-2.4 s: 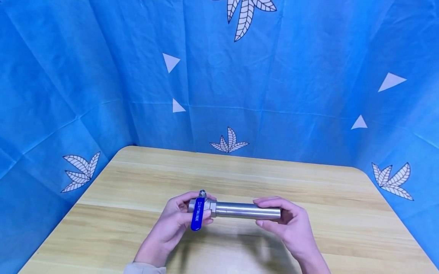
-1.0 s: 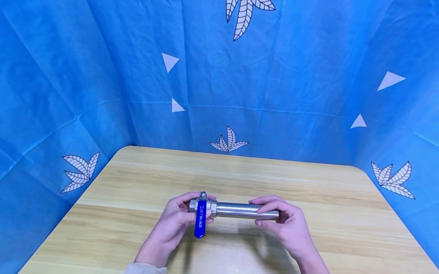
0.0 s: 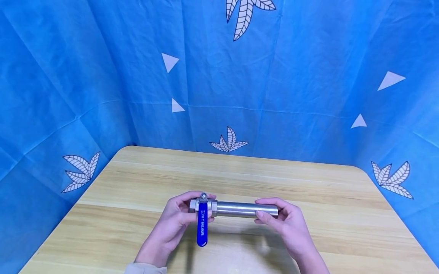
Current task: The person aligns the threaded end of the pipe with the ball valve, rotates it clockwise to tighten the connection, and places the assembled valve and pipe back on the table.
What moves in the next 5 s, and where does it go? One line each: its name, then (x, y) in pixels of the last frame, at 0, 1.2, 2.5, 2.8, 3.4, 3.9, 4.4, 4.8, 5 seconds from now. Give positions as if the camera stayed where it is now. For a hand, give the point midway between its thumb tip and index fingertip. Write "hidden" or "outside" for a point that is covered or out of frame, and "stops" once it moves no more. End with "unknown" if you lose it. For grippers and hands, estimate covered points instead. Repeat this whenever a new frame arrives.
right hand: (254, 210) (253, 215) (252, 215) (252, 215) (253, 216) (254, 220) (253, 217) (256, 216) (258, 216)

